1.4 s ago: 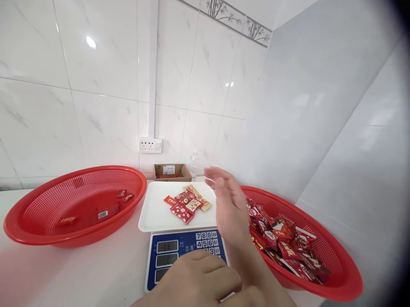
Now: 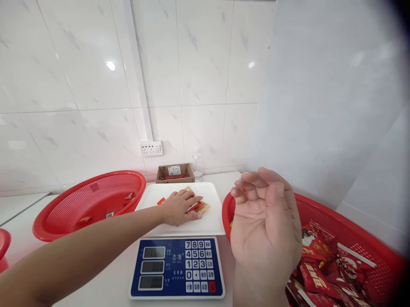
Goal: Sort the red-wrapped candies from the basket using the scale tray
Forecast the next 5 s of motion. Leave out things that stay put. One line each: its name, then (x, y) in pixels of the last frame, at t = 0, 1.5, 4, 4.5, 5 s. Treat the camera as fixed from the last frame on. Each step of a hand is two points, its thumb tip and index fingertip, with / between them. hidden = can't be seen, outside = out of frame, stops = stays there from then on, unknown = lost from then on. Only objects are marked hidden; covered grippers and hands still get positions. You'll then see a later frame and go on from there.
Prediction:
red plastic basket: (91, 206) (91, 206) hidden hidden outside
red plastic basket: (4, 247) (4, 247) hidden hidden (83, 214)
red candy packet with cream label: (196, 206) (195, 209) (169, 213) stops
right hand: (279, 182)/(263, 173) (271, 183)/(255, 182) (213, 190)/(202, 190) (205, 191)/(195, 192) (187, 193)/(183, 189)

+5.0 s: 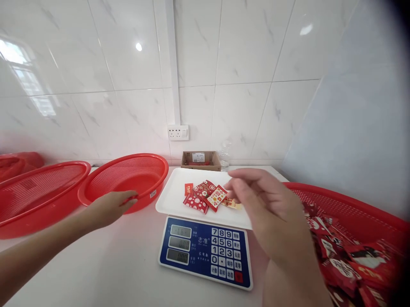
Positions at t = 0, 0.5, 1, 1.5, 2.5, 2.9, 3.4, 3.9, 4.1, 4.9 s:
red candy packet with white flowers: (196, 203) (202, 201) (157, 174) (138, 195) stops
dark red patterned candy packet: (205, 189) (205, 189) (205, 189) (205, 189) (202, 186) (176, 165) (136, 186) stops
red candy packet with cream label: (217, 197) (213, 199) (215, 194) (224, 180) (239, 178) (239, 176) (242, 176) (244, 176) (242, 177) (206, 174)
long gold candy packet: (231, 202) (231, 202) (231, 202) (231, 202) (231, 202) (231, 202) (231, 202) (218, 180) (185, 162) (145, 180)
left hand: (135, 197)/(136, 197) (204, 209)/(209, 201) (159, 178)/(159, 174) (194, 196)/(195, 186) (205, 191)/(209, 180) (175, 168)/(176, 167) (198, 190)/(209, 180) (199, 186)/(212, 181) (169, 171)/(182, 162) (208, 170)/(208, 173)
right hand: (233, 179)/(227, 174) (210, 206)/(202, 189) (216, 199)/(211, 186) (220, 180)/(219, 172) (245, 163)/(247, 168) (244, 163)/(248, 167) (251, 163)/(252, 167) (251, 164)/(252, 167) (249, 164)/(250, 168) (212, 170)/(209, 177)

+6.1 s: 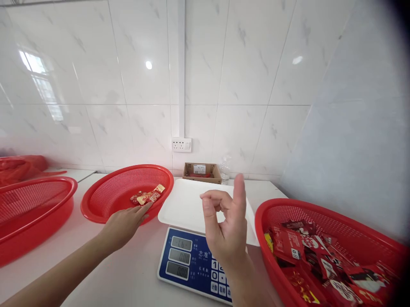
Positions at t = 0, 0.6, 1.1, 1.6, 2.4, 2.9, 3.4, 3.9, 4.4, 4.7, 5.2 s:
right hand: (209, 202)/(243, 173) (202, 209)/(231, 177) (199, 215)/(240, 184) (197, 222)/(201, 192) (303, 266)/(306, 266) (337, 218)/(333, 212) (320, 306)/(315, 248) (343, 270)/(335, 256) (355, 271)/(354, 252) (351, 285)/(350, 279) (353, 260)/(366, 276)

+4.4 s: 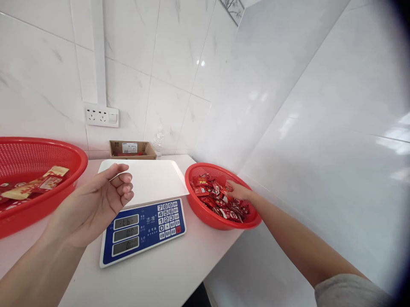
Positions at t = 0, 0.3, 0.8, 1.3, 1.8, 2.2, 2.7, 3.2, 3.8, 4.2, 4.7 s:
small orange-red candy packet: hidden hidden (227, 186) (136, 187) (83, 189) (77, 192) (56, 190) hidden (125, 172) (139, 174) (141, 174)
left hand: (120, 170)/(126, 167) (120, 171)/(125, 167) (124, 175)/(127, 170) (153, 184)/(155, 189) (143, 178)/(143, 189) (141, 177)/(136, 192) (133, 171)/(130, 189) (141, 174)/(136, 196) (115, 164)/(119, 168) (107, 160)/(113, 163) (117, 163)/(122, 167)
right hand: (223, 190)/(223, 183) (221, 197)/(221, 195) (223, 186)/(226, 190) (159, 199)/(164, 192) (139, 188)/(149, 199) (136, 187)/(150, 201) (128, 181)/(140, 197) (133, 172)/(140, 195) (151, 168)/(151, 179) (154, 179)/(149, 175) (158, 177)/(148, 173)

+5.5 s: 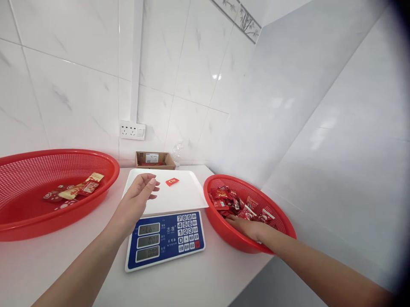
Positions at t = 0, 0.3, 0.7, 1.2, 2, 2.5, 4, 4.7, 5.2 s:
red candy packet with white edges: hidden hidden (235, 211) (228, 182) (153, 183) (163, 180) (173, 184) (180, 191) (178, 189)
maroon candy packet with white lettering: hidden hidden hidden hidden (140, 175) (147, 178) (159, 182) (157, 187) (155, 190)
left hand: (155, 177)/(156, 179) (153, 175)/(154, 178) (154, 174)/(155, 178) (165, 182)/(165, 185) (152, 183)/(152, 173) (161, 181)/(161, 174) (160, 180)/(163, 179) (157, 189)/(161, 185) (162, 198)/(165, 194)

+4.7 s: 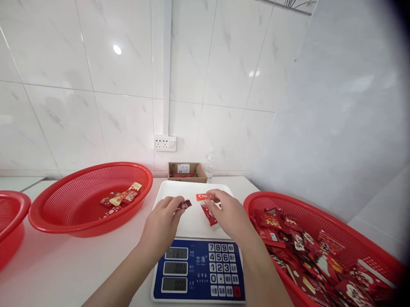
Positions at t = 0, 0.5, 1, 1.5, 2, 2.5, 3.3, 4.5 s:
red candy packet with white edges: (210, 213) (208, 208) (174, 194) (168, 190) (169, 190) (185, 218) (190, 207) (186, 204)
left hand: (184, 209)/(188, 203) (189, 219)/(193, 213) (175, 192)/(180, 187) (168, 187)/(173, 183) (168, 189)/(174, 187) (187, 207)/(192, 203) (179, 200)/(180, 216) (182, 200)/(178, 228)
right hand: (206, 200)/(202, 196) (211, 214)/(199, 202) (187, 206)/(189, 185) (191, 210)/(195, 196) (182, 215)/(180, 210) (194, 196)/(194, 207) (202, 191)/(210, 214) (197, 195)/(202, 217)

